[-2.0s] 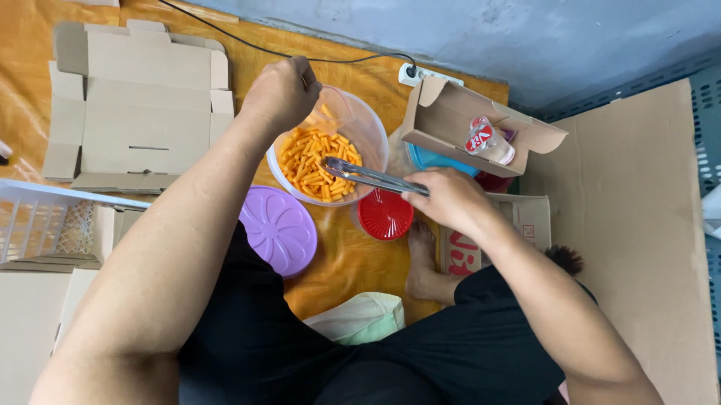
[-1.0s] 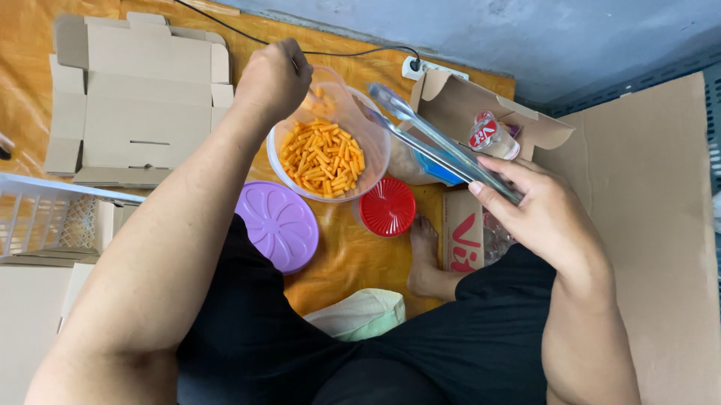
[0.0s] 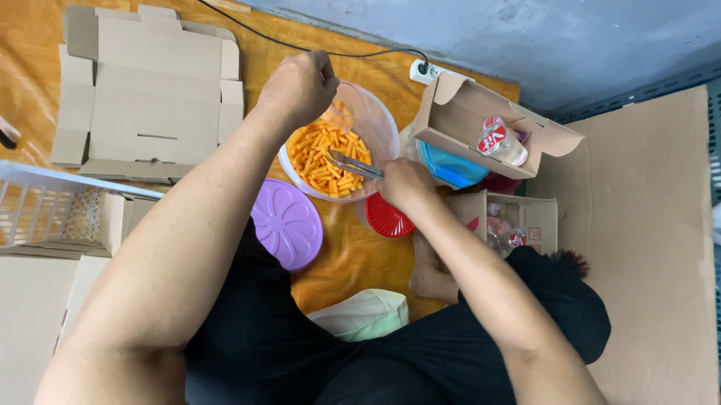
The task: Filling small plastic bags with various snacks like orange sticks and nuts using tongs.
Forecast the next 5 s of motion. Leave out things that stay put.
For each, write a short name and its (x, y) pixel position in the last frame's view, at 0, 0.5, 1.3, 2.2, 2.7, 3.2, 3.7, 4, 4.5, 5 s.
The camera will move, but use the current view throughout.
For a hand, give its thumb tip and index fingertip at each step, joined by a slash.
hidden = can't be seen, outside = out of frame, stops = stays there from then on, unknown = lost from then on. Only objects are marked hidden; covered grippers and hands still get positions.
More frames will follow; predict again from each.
metal tongs: (357, 166) (454, 163) (488, 85) (593, 64) (601, 65) (590, 69) (599, 76) (590, 71) (613, 76) (676, 88)
clear plastic bag of orange sticks: (337, 113) (338, 117) (367, 118) (483, 143) (472, 155) (482, 151) (493, 151) (495, 155) (509, 161) (469, 141)
left hand: (329, 79)/(324, 86) (328, 84)/(327, 90) (377, 85)/(370, 91) (476, 122)/(466, 115) (463, 119)/(457, 119) (472, 121)/(464, 120) (480, 140)/(485, 112) (493, 145)/(493, 136) (503, 143)/(501, 137) (455, 123)/(446, 127)
right hand: (378, 179)/(382, 180) (499, 207)/(496, 179) (492, 169)/(487, 157) (529, 130)/(523, 131) (538, 128)/(530, 130) (539, 135)/(535, 135) (551, 137)/(545, 141) (549, 139)/(542, 142) (570, 136)/(563, 137) (615, 129)/(607, 126)

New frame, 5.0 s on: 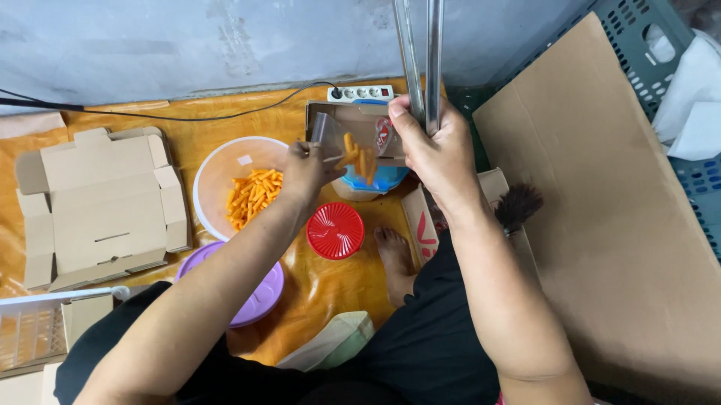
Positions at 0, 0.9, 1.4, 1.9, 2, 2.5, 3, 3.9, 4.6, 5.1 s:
metal tongs: (421, 54) (419, 59) (418, 59) (431, 73) (436, 78) (419, 77) (395, 70) (442, 77) (394, 69) (394, 68)
clear plastic bag of orange sticks: (348, 151) (350, 131) (353, 131) (348, 136) stops
round purple lid: (242, 287) (242, 287) (242, 287) (242, 287) (242, 287) (230, 280) (232, 277) (154, 173) (254, 187) (254, 190)
left hand: (318, 142)/(319, 147) (324, 129)/(318, 127) (392, 167)/(364, 145) (368, 143)/(337, 161) (315, 139)/(290, 162) (189, 274)/(170, 293) (187, 274)/(177, 288) (77, 189)/(77, 196) (202, 207)/(206, 220) (200, 209)/(194, 210)
right hand: (393, 107)/(392, 106) (393, 111)/(390, 110) (395, 115)/(391, 113) (400, 112)/(402, 112) (401, 115)/(401, 115) (384, 113)/(387, 115) (366, 110)/(369, 114) (405, 105)/(403, 108) (370, 97)/(372, 101) (372, 90)/(372, 95)

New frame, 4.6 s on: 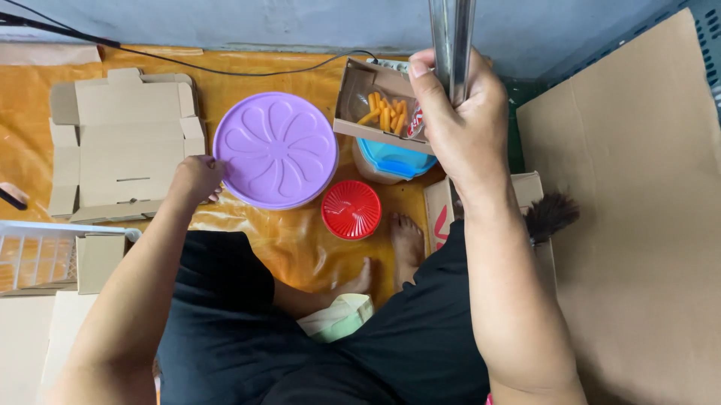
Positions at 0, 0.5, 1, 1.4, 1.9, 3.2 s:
metal tongs: (452, 34) (451, 33) (524, 42) (530, 43) (509, 97) (274, 171)
left hand: (221, 163)/(224, 176) (219, 164)/(213, 164) (206, 174)/(207, 187) (253, 230)/(253, 237) (290, 255)/(289, 254) (249, 183)/(274, 177)
right hand: (418, 63)/(419, 69) (422, 56)/(420, 63) (487, 42)/(486, 48) (490, 39)/(487, 43) (463, 124)/(461, 108) (288, 245)/(303, 203)

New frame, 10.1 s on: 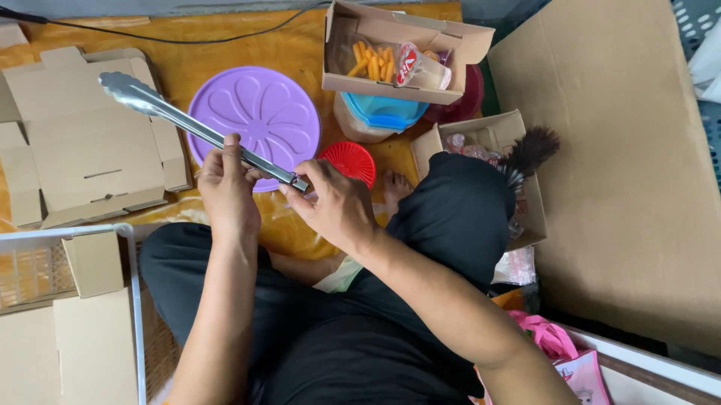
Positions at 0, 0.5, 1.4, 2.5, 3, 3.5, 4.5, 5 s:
metal tongs: (203, 130) (227, 121) (230, 112) (228, 107) (228, 107) (229, 117) (210, 115) (103, 164)
clear plastic bag of orange sticks: (372, 62) (372, 62) (372, 62) (372, 62) (372, 62) (372, 62) (365, 62) (276, 82)
open cardboard snack box: (397, 55) (397, 55) (397, 55) (397, 55) (397, 55) (397, 55) (393, 53) (306, 69)
empty clear plastic bag: hidden (317, 207) (345, 158) (259, 180) (259, 186) hidden hidden (194, 236)
left hand: (230, 141)/(242, 145) (254, 138)/(253, 151) (257, 131)/(220, 126) (268, 184)/(266, 184) (238, 177)/(247, 177) (243, 151)/(216, 162) (243, 158)/(224, 169) (163, 214)/(145, 234)
right hand: (284, 191)/(298, 176) (298, 170)/(308, 154) (365, 139)/(359, 132) (278, 189)/(281, 185) (268, 183)/(268, 175) (487, 59)/(505, 55) (458, 85)/(444, 94) (387, 74)/(388, 78)

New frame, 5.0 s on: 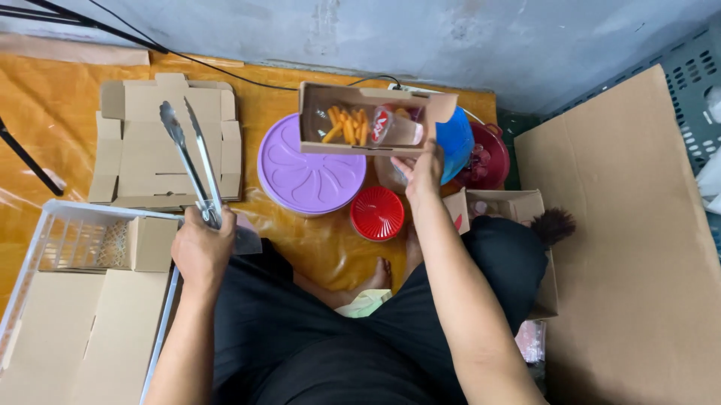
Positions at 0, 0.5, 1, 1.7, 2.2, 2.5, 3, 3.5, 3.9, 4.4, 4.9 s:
metal tongs: (196, 160) (176, 172) (200, 155) (388, 228) (372, 210) (368, 209) (371, 209) (373, 209) (370, 205) (375, 218) (426, 180)
clear plastic bag of orange sticks: (344, 125) (293, 154) stops
open cardboard snack box: (370, 119) (313, 147) stops
empty clear plastic bag: (243, 235) (232, 247) (254, 247) hidden hidden hidden hidden hidden hidden hidden hidden
blue hexagonal lid: (448, 144) (448, 144) (448, 144) (447, 134) (442, 135) (438, 136) (467, 122) (533, 196) (517, 202) (510, 204) (531, 186)
left hand: (226, 210)/(205, 224) (212, 221)/(193, 239) (234, 216)/(213, 231) (375, 269)/(357, 264) (371, 247)/(353, 244) (368, 246)/(350, 242) (370, 245)/(353, 242) (370, 247)/(350, 246) (369, 245)/(347, 244) (372, 261)/(350, 258) (419, 238)/(393, 233)
right hand: (432, 135)/(430, 139) (373, 154)/(376, 157) (365, 161)/(367, 163) (480, 114)/(479, 114) (433, 168)/(436, 144) (432, 163)/(430, 143) (460, 151)/(470, 129) (524, 221)/(533, 202) (504, 231)/(514, 215) (501, 224)/(508, 224) (495, 189)/(488, 177)

